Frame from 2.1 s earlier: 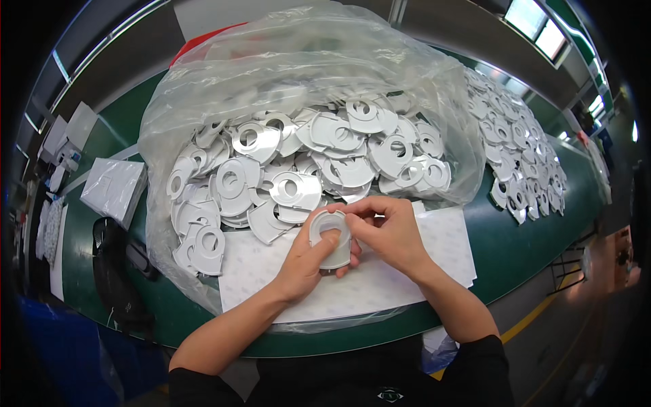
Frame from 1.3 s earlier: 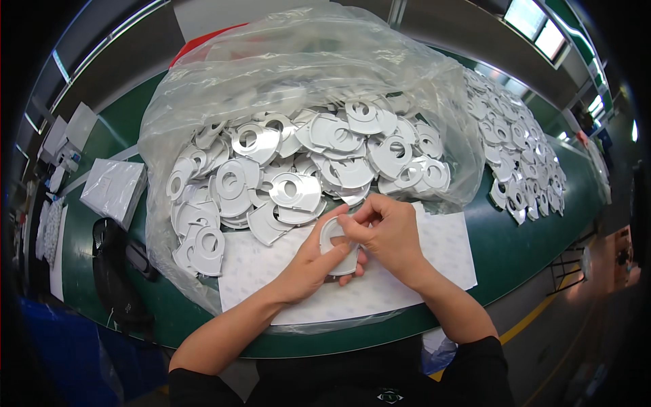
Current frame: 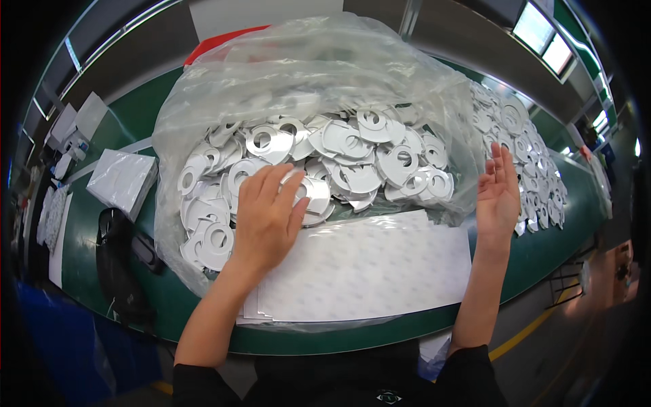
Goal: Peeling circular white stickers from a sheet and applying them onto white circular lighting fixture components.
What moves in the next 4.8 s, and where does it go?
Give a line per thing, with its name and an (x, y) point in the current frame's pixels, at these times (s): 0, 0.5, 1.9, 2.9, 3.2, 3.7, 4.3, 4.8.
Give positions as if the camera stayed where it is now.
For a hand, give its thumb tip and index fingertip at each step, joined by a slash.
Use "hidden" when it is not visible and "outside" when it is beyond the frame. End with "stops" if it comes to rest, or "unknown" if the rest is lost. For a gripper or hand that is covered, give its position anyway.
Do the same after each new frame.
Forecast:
white fixture plate with round hole: (312, 192) (304, 190) (328, 231) stops
translucent ring sticker: hidden hidden (359, 212) (354, 202) (330, 223) (328, 225) stops
left hand: (305, 205)/(304, 176) (295, 205)/(284, 191) (296, 206)/(343, 215) (307, 214)/(341, 228) (297, 210)/(345, 222) (297, 208)/(343, 225) (307, 212)/(345, 226) (330, 228)/(340, 226)
right hand: (509, 155)/(505, 146) (349, 265)/(356, 242) (376, 214)/(383, 203) (373, 203)/(381, 194) (352, 219)/(358, 209) (346, 224)/(352, 216) (346, 223)/(353, 217) (342, 229)/(348, 220)

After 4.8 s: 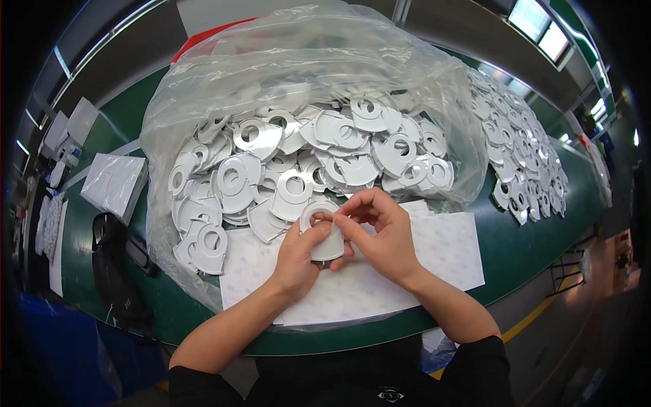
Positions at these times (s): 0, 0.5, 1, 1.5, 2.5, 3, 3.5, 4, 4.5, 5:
white fixture plate with round hole: (323, 231) (323, 231) (330, 235) (338, 242) (338, 245) (336, 243) hidden hidden hidden hidden
white fixture plate with round hole: (292, 194) (292, 194) (292, 194) (292, 194) (292, 194) (292, 194) (292, 194) (285, 181) (314, 212) (322, 213)
translucent ring sticker: (321, 219) (321, 219) (330, 224) (341, 230) (341, 234) (340, 233) hidden hidden hidden hidden
left hand: (326, 223)/(337, 220) (327, 224)/(335, 218) (336, 230)/(348, 222) (322, 217)/(358, 230) (300, 197)/(353, 243) (298, 198)/(351, 237) (322, 221)/(317, 193) (297, 208)/(285, 183) (282, 195)/(312, 213) (292, 194)/(329, 194)
right hand: (339, 223)/(346, 213) (357, 227)/(348, 213) (353, 219)/(347, 208) (348, 219)/(358, 218) (356, 221)/(363, 222) (356, 217)/(361, 225) (502, 142)/(496, 131) (344, 292)/(339, 270) (348, 291)/(346, 270) (344, 282)/(341, 278)

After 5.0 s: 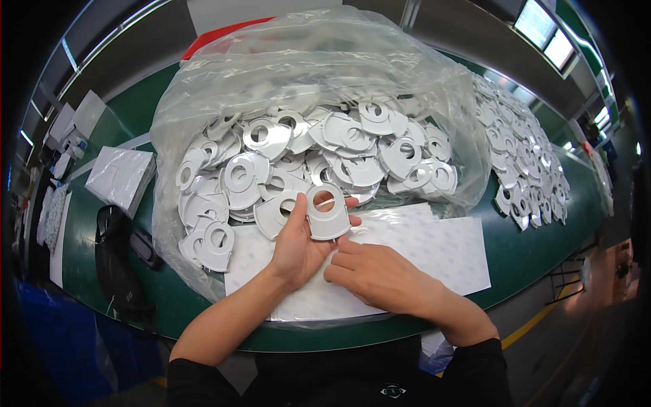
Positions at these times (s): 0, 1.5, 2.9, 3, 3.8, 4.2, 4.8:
white fixture plate with round hole: (328, 213) (332, 224) (341, 231) (342, 232) (343, 234) (347, 232) hidden
translucent ring sticker: hidden (333, 212) (340, 220) (341, 220) (347, 223) (351, 221) hidden
left hand: (299, 193)/(334, 194) (303, 197)/(352, 215) (340, 218)/(359, 223) (335, 215)/(359, 224) (304, 190)/(359, 229) (311, 199)/(358, 221) (294, 227)/(293, 201)
right hand: (347, 281)/(344, 276) (351, 211)/(358, 205) (356, 209)/(356, 212) (355, 209)/(358, 213) (353, 229)/(372, 219) (372, 207)/(374, 212) (355, 276)/(353, 261)

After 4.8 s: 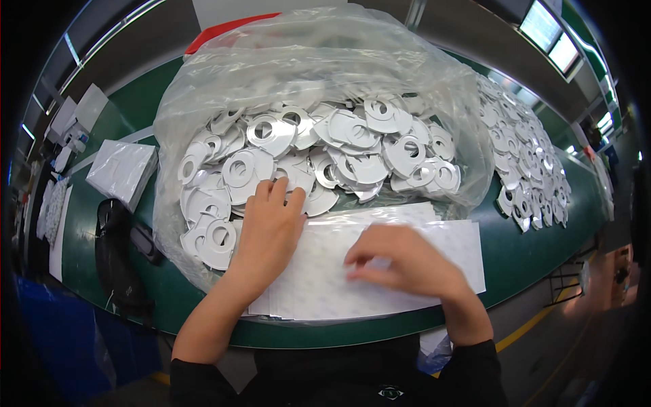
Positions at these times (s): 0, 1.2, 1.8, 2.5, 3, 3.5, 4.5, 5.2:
white fixture plate with round hole: hidden (335, 220) (338, 226) (339, 226) (338, 227) (339, 230) (350, 241) (347, 239)
translucent ring sticker: hidden hidden (339, 214) (339, 215) (336, 214) (338, 218) (353, 228) (350, 228)
left hand: (299, 222)/(299, 196) (310, 195)/(354, 201) (310, 196)/(358, 215) (308, 195)/(357, 216) (341, 220)/(352, 220) (344, 221)/(357, 219) (314, 202)/(368, 223) (311, 192)/(364, 224)
right hand: (360, 274)/(358, 258) (393, 260)/(403, 252) (357, 214)/(363, 211) (357, 214)/(364, 213) (355, 217)/(361, 215) (376, 207)/(372, 192) (350, 219)/(371, 225) (366, 223)/(377, 224)

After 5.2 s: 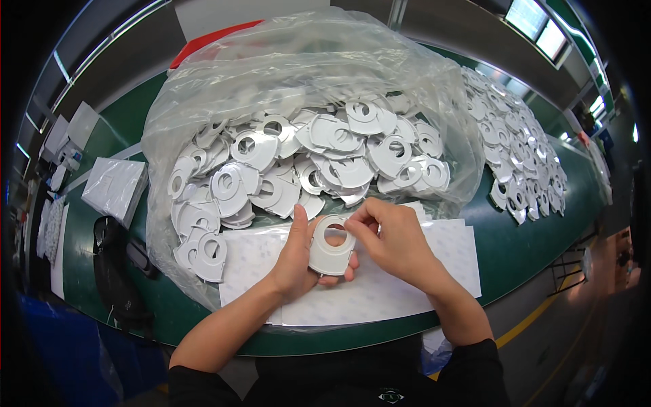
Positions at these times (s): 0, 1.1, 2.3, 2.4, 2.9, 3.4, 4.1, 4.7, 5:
white fixture plate with round hole: hidden hidden (304, 219) (307, 220) (319, 230) stops
translucent ring sticker: hidden hidden hidden (335, 282) (319, 219) stops
left hand: (292, 201)/(349, 229) (253, 198)/(232, 192) (271, 204)/(307, 205) (272, 205)/(313, 202) (288, 207)/(338, 221) (287, 206)/(337, 221) (288, 206)/(337, 222) (320, 224)/(335, 224) (321, 226)/(335, 226)
right hand: (350, 228)/(362, 228) (335, 260)/(340, 242) (354, 282)/(359, 271) (356, 274)/(361, 268) (338, 217)/(340, 217) (338, 217)/(337, 219) (336, 217)/(337, 219) (335, 220)/(336, 221) (336, 219)/(342, 211)

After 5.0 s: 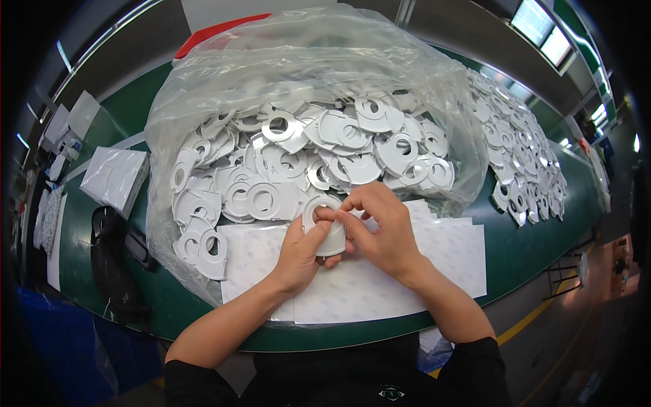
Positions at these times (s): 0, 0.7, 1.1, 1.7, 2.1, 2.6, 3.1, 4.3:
white fixture plate with round hole: (324, 226) (337, 236) (339, 240) (334, 239) (337, 237) hidden hidden hidden
white fixture plate with round hole: (272, 201) (272, 201) (272, 201) (272, 201) (272, 201) (272, 201) (274, 201) (323, 212)
white sticker sheet: (384, 279) (384, 279) (384, 279) (384, 279) (384, 279) (384, 279) (390, 274) (399, 269)
translucent ring sticker: (323, 214) (336, 223) (342, 226) (337, 228) (340, 226) hidden hidden hidden
left hand: (327, 220)/(341, 221) (334, 220)/(357, 232) (300, 202)/(359, 233) (295, 194)/(345, 236) (308, 198)/(350, 218) (259, 186)/(255, 163) (267, 218)/(260, 187) (294, 190)/(324, 211)
right hand: (343, 214)/(349, 206) (347, 209)/(357, 218) (337, 231)/(368, 219) (356, 218)/(364, 221) (355, 209)/(356, 215) (472, 144)/(468, 132) (353, 277)/(347, 245) (335, 296)/(331, 275)

